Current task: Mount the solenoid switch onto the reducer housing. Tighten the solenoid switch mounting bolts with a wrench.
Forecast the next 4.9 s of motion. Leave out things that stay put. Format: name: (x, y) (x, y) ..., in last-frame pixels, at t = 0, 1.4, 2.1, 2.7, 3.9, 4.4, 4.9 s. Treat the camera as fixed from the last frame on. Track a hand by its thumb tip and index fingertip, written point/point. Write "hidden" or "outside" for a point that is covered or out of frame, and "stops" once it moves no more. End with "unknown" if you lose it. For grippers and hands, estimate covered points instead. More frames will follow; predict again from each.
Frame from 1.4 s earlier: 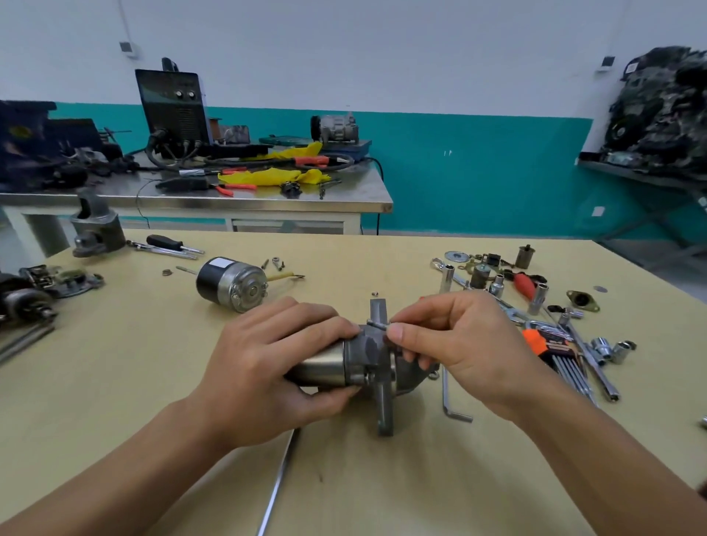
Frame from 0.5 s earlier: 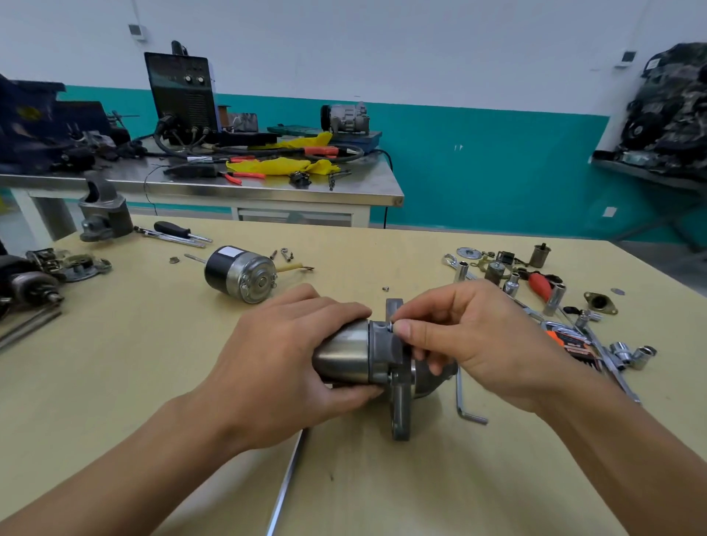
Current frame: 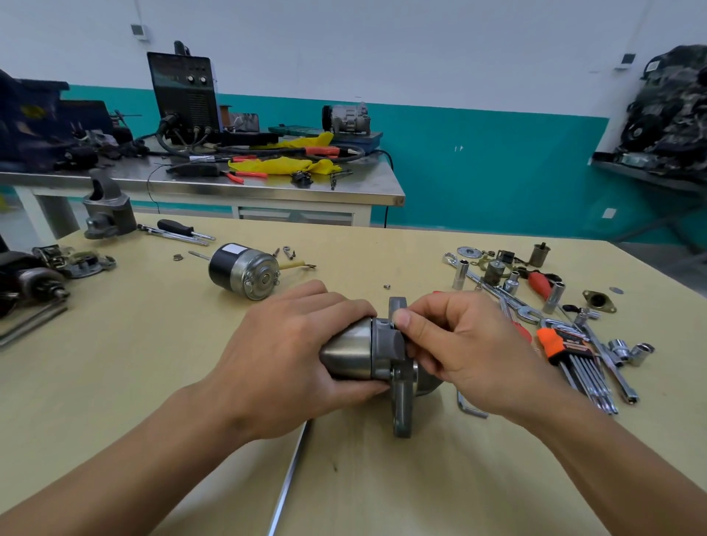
metal reducer housing with solenoid switch: (378, 359) (380, 358) (379, 357) (386, 350) (382, 354) (382, 354) (391, 350)
red-handled ratchet wrench: hidden outside outside outside (554, 318) (461, 335) (462, 243)
left hand: (391, 387)/(378, 326) (388, 379)/(380, 329) (392, 378)/(380, 325) (424, 403)/(398, 314) (529, 198)/(521, 240) (443, 215)/(454, 258) (420, 402)/(410, 317)
right hand: (394, 311)/(393, 344) (396, 315)/(391, 329) (396, 310)/(400, 338) (489, 309)/(496, 340) (532, 228)/(533, 194) (453, 263)/(449, 203) (435, 291)/(432, 324)

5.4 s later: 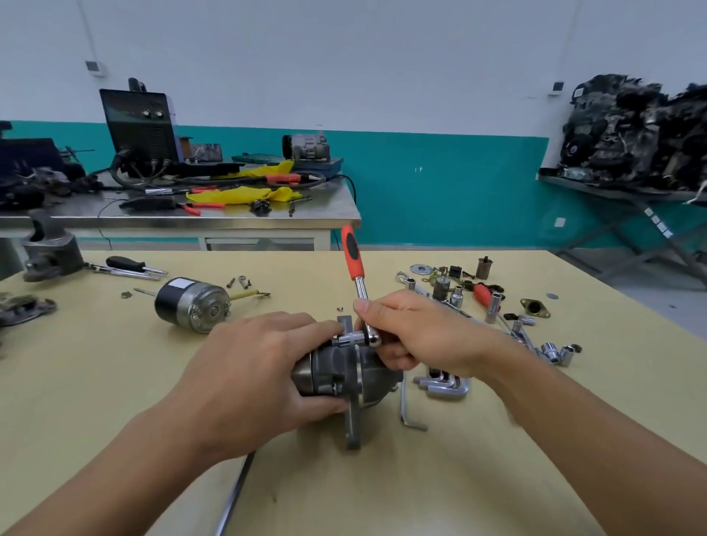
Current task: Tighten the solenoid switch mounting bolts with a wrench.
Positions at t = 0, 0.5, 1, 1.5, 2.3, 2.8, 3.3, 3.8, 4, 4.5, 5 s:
metal reducer housing with solenoid switch: (336, 374) (334, 369) (334, 368) (331, 369) (332, 367) (332, 365) (334, 361) (335, 359) (336, 357) (337, 346) (339, 348)
red-handled ratchet wrench: (358, 279) (390, 307) (366, 266) (356, 294) (356, 283) (357, 275) (366, 270) (376, 286) (373, 273) (410, 360) (387, 304)
left hand: (350, 404)/(341, 343) (349, 386)/(343, 344) (350, 391)/(345, 345) (351, 393)/(348, 331) (350, 390)/(353, 319) (350, 386)/(356, 325) (350, 382)/(353, 322) (359, 368)/(344, 282) (360, 369)/(338, 287) (364, 364)/(337, 307) (369, 364)/(351, 306)
right hand: (352, 301)/(358, 335) (350, 339)/(358, 358) (349, 311)/(356, 342) (348, 309)/(350, 348) (350, 307)/(346, 336) (347, 304)/(346, 333) (351, 311)/(352, 331) (342, 289)/(352, 338) (342, 271)/(348, 322) (366, 309)/(366, 353) (352, 298)/(366, 359)

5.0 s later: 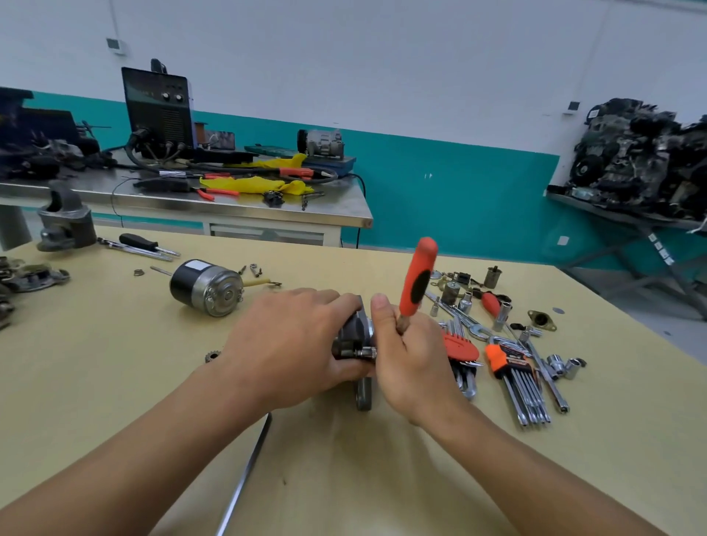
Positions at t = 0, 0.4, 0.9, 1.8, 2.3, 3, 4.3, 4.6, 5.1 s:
red-handled ratchet wrench: (410, 301) (397, 283) (377, 302) (408, 340) (382, 302) (383, 286) (400, 303) (398, 292) (450, 371)
left hand: (387, 357)/(369, 300) (383, 352)/(369, 313) (384, 366)/(371, 308) (386, 360)/(372, 316) (387, 362)/(372, 310) (387, 359)/(371, 314) (352, 361)/(335, 329) (355, 349)/(341, 326) (350, 381)/(341, 281)
right hand: (374, 292)/(382, 353) (358, 309)/(364, 336) (370, 321)/(363, 351) (378, 355)/(366, 350) (371, 330)/(363, 348) (367, 326)/(360, 347) (364, 314)/(372, 342) (368, 330)/(365, 345) (397, 288)/(401, 335)

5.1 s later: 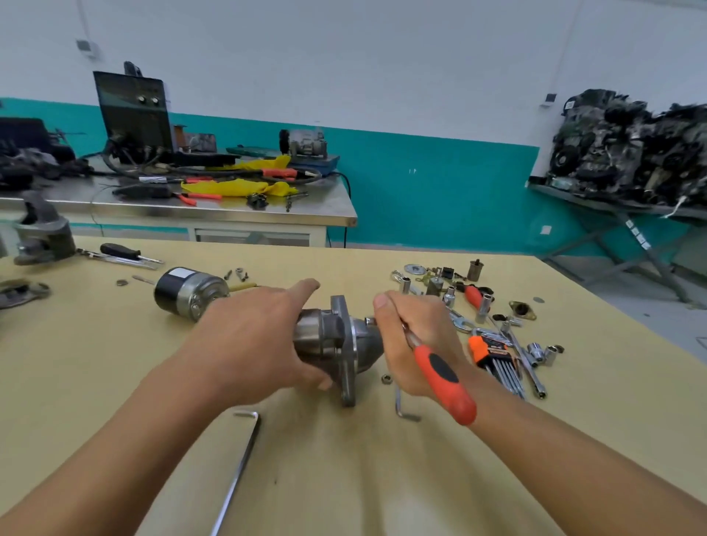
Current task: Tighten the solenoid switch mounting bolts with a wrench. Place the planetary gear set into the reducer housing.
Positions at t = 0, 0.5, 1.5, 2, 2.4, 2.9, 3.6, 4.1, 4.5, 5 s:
metal reducer housing with solenoid switch: (329, 343) (326, 341) (327, 343) (314, 339) (310, 324) (310, 311) (347, 312) (344, 322) (384, 296) (389, 289)
red-handled ratchet wrench: (429, 365) (390, 358) (375, 269) (451, 286) (401, 319) (362, 335) (368, 360) stops
left hand: (336, 379)/(324, 283) (329, 365)/(318, 319) (328, 359)/(322, 313) (307, 366)/(298, 309) (322, 303)/(317, 255) (340, 285)/(352, 214) (309, 268)/(319, 258) (308, 269)/(337, 274) (321, 316)/(352, 279) (342, 301)/(358, 295)
right hand: (377, 287)/(383, 332) (344, 287)/(356, 318) (338, 265)/(353, 315) (401, 308)/(409, 338) (395, 344)/(407, 361) (359, 353)/(366, 353) (348, 293)/(360, 283) (355, 299)/(360, 286) (415, 274)/(404, 262) (415, 271)/(421, 273)

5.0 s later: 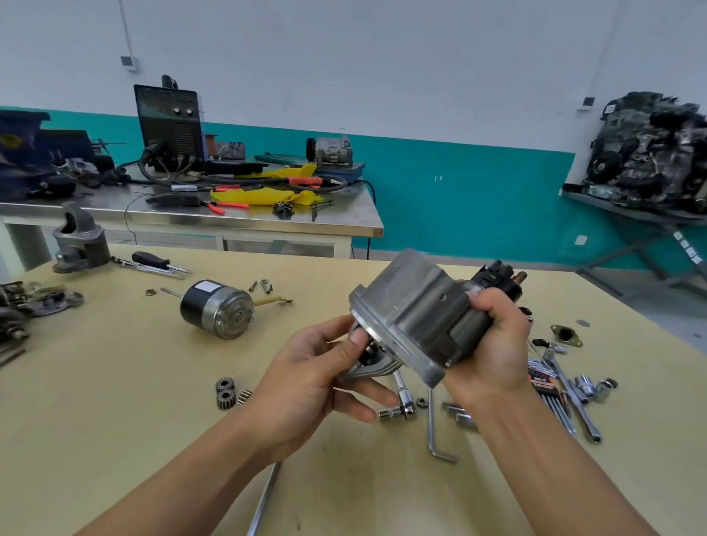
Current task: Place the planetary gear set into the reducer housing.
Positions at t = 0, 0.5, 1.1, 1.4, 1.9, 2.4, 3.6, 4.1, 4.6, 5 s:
metal reducer housing with solenoid switch: (425, 317) (408, 329) (410, 328) (412, 327) (413, 324) (406, 333) (360, 375) (358, 382) stops
small planetary gear: (244, 397) (244, 397) (244, 397) hidden hidden hidden (241, 402) (321, 324) (329, 339) (328, 342)
left hand: (374, 330)/(391, 322) (366, 376)/(379, 370) (380, 364)/(387, 346) (364, 376)/(370, 353) (348, 332)/(359, 338) (332, 340)/(346, 326) (247, 415)/(266, 381) (325, 328)/(343, 311) (321, 337)/(343, 326) (322, 321)/(344, 326)
right hand: (454, 298)/(460, 299) (434, 310)/(442, 303) (437, 305)/(442, 294) (439, 306)/(448, 297) (441, 303)/(446, 299) (432, 309)/(437, 297) (374, 355)/(377, 339) (370, 357)/(374, 339) (375, 353)/(374, 340) (373, 351)/(372, 333)

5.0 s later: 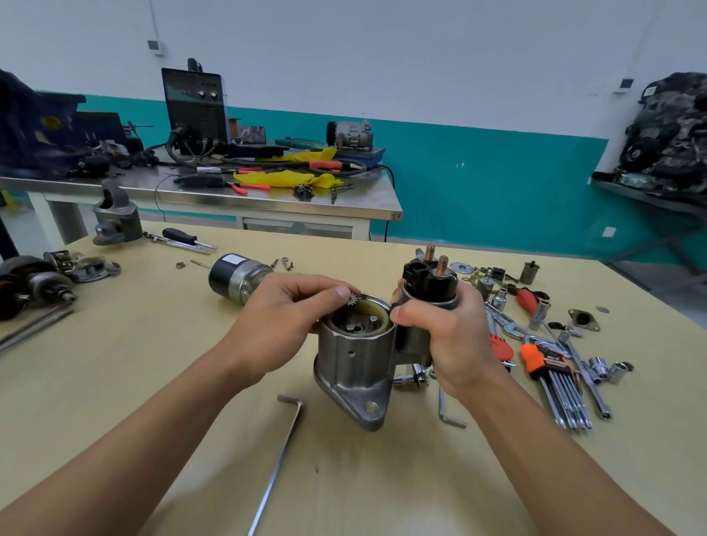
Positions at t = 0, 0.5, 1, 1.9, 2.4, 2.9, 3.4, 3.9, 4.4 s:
small planetary gear: (251, 359) (251, 359) (251, 359) (298, 271) (373, 312) (377, 313) (380, 313) (376, 309) (368, 320)
left hand: (343, 289)/(363, 294) (351, 299)/(364, 298) (266, 342)/(288, 320) (306, 275)/(309, 269) (375, 320)/(392, 308) (381, 305)/(393, 312) (387, 302)/(388, 301) (380, 311)/(381, 304) (358, 308)/(379, 301)

